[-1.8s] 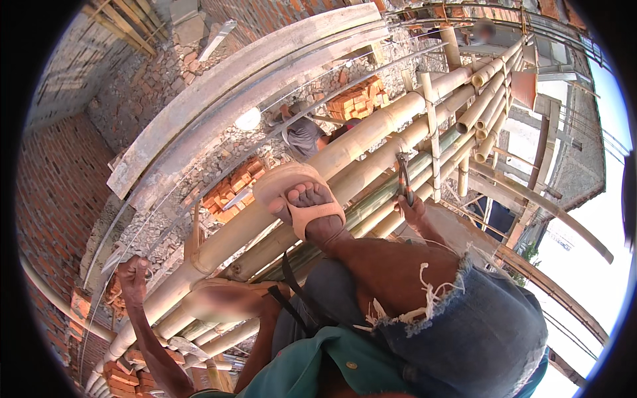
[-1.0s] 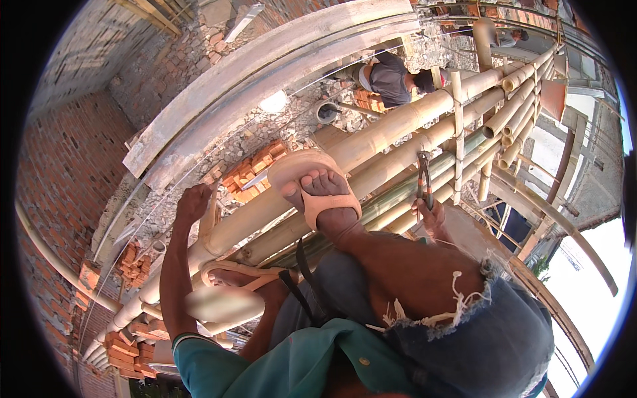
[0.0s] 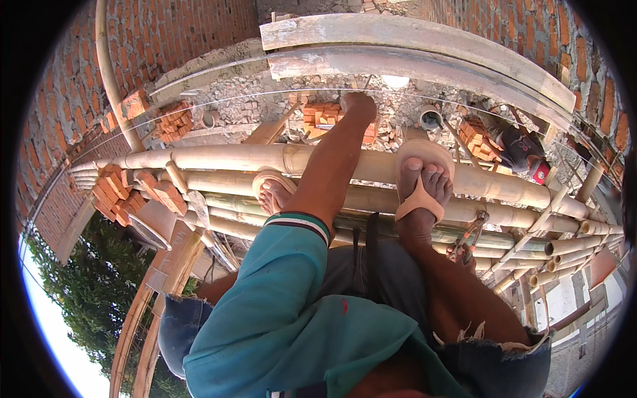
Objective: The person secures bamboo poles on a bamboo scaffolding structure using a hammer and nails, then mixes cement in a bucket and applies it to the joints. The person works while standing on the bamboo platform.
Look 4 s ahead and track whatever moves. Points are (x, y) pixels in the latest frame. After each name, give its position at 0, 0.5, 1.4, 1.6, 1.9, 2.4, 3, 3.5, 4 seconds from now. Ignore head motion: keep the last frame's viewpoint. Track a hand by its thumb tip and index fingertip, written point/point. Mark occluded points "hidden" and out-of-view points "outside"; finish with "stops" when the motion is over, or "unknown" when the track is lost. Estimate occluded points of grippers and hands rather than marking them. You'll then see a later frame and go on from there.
metal pincers with orange grips: (472, 234) (472, 232) (478, 230) (478, 230) (476, 230) (475, 208) (389, 197) (237, 228) (239, 231)
long steel rebar rod: (365, 88) (371, 87) (406, 91) (406, 91) hidden hidden hidden hidden hidden
left hand: (364, 112)/(361, 110) (380, 113)/(378, 110) (414, 102)/(413, 99) (407, 112)/(407, 106) (394, 105)/(393, 94) (346, 151)/(357, 127) (255, 303)/(275, 272) (223, 214)/(244, 211) (235, 209)/(260, 215)
right hand: (412, 181)/(423, 169) (411, 182)/(422, 164) (401, 180)/(409, 164) (402, 182)/(412, 165) (408, 179)/(419, 164) (425, 183)/(431, 159) (410, 209)/(390, 183) (285, 138)/(272, 118) (330, 47)/(334, 41)

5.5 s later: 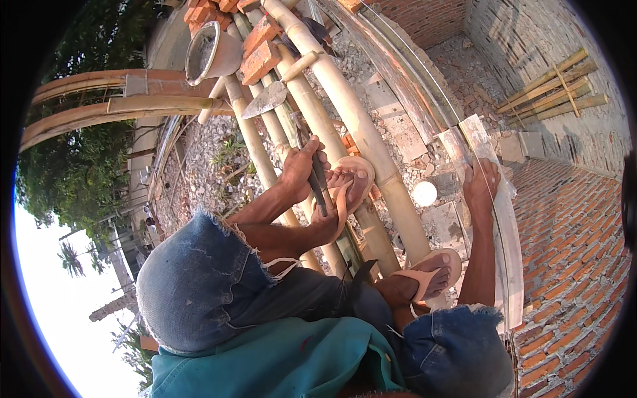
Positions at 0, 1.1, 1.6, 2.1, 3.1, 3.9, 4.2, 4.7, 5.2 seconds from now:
metal pincers with orange grips: (311, 164) (286, 137) (308, 123) (297, 130) stops
left hand: (314, 137)/(322, 150) (301, 128)/(286, 135) (323, 135)/(306, 114) (379, 194)/(381, 167) (378, 178)/(384, 169) (380, 175)/(389, 174) (375, 184)/(385, 179) (358, 177)/(368, 177) (349, 176)/(354, 178)
right hand: (467, 166)/(472, 164) (464, 169)/(476, 156) (458, 193)/(470, 173) (414, 240)/(418, 212) (441, 232)/(456, 205) (448, 225)/(463, 198) (410, 235)/(426, 211) (391, 237)/(401, 220) (381, 236)/(389, 223)

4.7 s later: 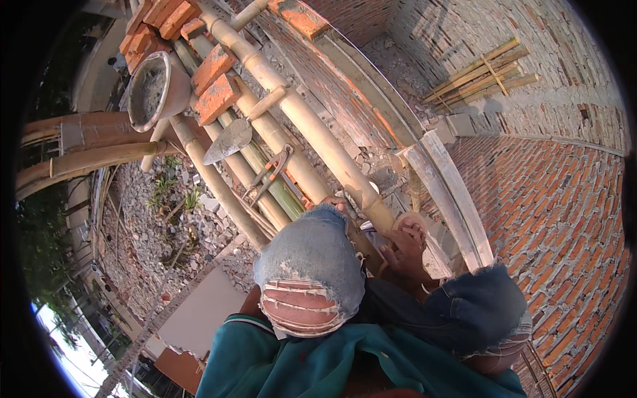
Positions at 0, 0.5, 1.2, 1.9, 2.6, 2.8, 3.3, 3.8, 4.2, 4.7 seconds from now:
left hand: (340, 205)/(345, 203) (328, 205)/(331, 205) (321, 205)/(324, 201) (326, 211)/(327, 208) (265, 84)/(263, 55) (293, 36)/(273, 24) (332, 111)/(337, 99) (359, 92)/(374, 82) (393, 138)/(427, 132) (396, 154)/(426, 137)
right hand: (381, 249)/(385, 233) (375, 252)/(377, 239) (376, 248)/(377, 242) (382, 246)/(383, 241) (371, 247)/(375, 239) (371, 247)/(380, 234) (373, 237)/(380, 227) (377, 253)/(391, 243) (366, 268)/(383, 261) (368, 265)/(381, 259)

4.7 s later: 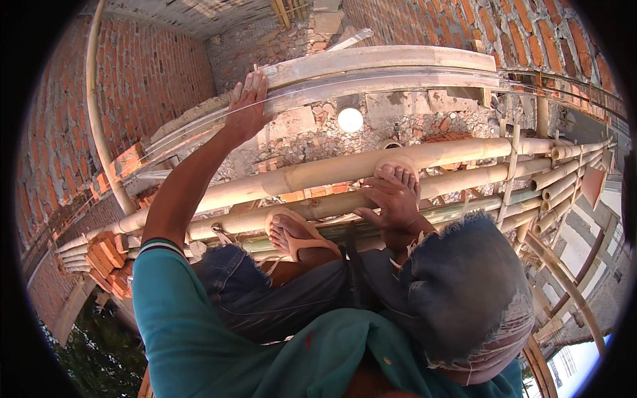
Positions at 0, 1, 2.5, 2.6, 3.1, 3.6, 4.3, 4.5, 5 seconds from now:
long steel rebar rod: hidden hidden hidden hidden (429, 122) (372, 121) (269, 152) (261, 154) (250, 174)
left hand: (272, 114)/(264, 77) (273, 121)/(270, 70) (267, 119)/(260, 77) (267, 116)/(261, 79) (356, 140)/(343, 126) (355, 116)/(358, 116) (111, 234)/(118, 227) (105, 238)/(112, 232) (89, 232)/(95, 230)
right hand: (357, 212)/(363, 191) (359, 214)/(363, 192) (357, 211)/(360, 193) (357, 217)/(358, 197) (434, 135)/(434, 128) (401, 135)/(394, 112) (363, 138)/(359, 124) (362, 112)/(363, 98) (366, 142)/(365, 143)

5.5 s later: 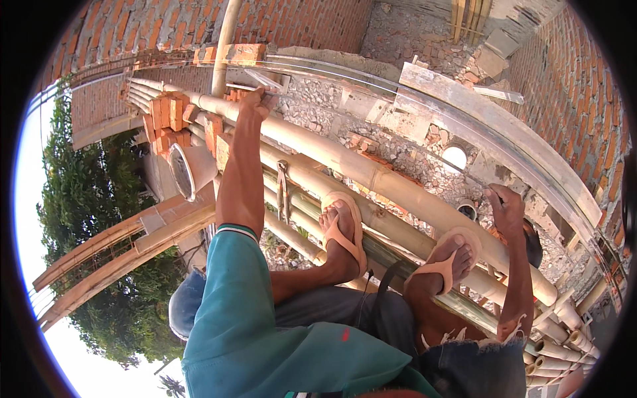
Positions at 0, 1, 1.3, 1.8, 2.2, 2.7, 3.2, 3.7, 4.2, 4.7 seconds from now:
long steel rebar rod: (383, 127) (424, 120) (434, 117) (451, 122) (467, 120) (469, 120) (445, 105) (438, 99) (442, 102) (444, 105)
left hand: (259, 85)/(264, 87) (260, 61)/(265, 60) (261, 58)/(266, 58) (268, 57)/(265, 52) (284, 48)/(289, 53) (290, 49)/(290, 56) (312, 53)/(304, 56) (343, 75)/(337, 66) stops
right hand: (488, 190)/(490, 185) (479, 144)/(483, 145) (477, 137)/(483, 140) (485, 139)/(487, 141) (515, 149)/(519, 151) (519, 151)/(521, 153) (526, 158)/(528, 152) (528, 157)/(530, 150) (524, 154)/(526, 147) (520, 152)/(523, 147)

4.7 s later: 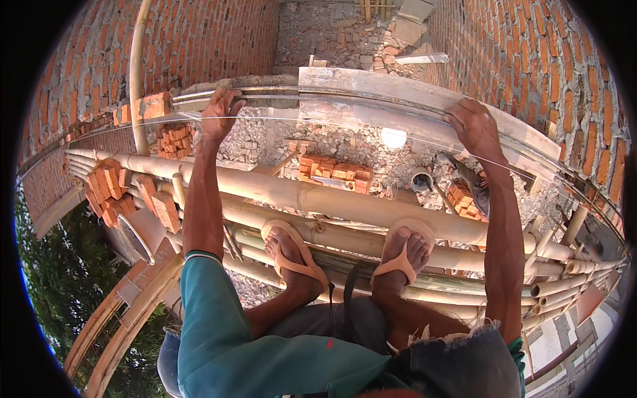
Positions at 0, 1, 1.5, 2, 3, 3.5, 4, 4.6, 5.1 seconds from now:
mortar bucket: (142, 234) (142, 234) (142, 234) (152, 221) (141, 273) (137, 226) (195, 217) (571, 360) (530, 338)
wooden-handled trowel: (193, 225) (193, 225) (193, 225) (193, 225) (214, 128) (540, 246) (466, 295) (451, 292) hidden
left hand: (243, 101)/(236, 92) (226, 291)/(224, 273) (175, 229)/(184, 227) (140, 246)/(145, 245) (98, 307)/(104, 310) (80, 307)/(79, 286) unknown
right hand: (450, 118)/(453, 111) (433, 148)/(429, 135) (375, 214)/(347, 208) (190, 189)/(175, 193) (297, 181)/(308, 153) (486, 269)/(484, 268) (441, 291)/(434, 288) (430, 287)/(429, 283) (420, 287)/(423, 282)

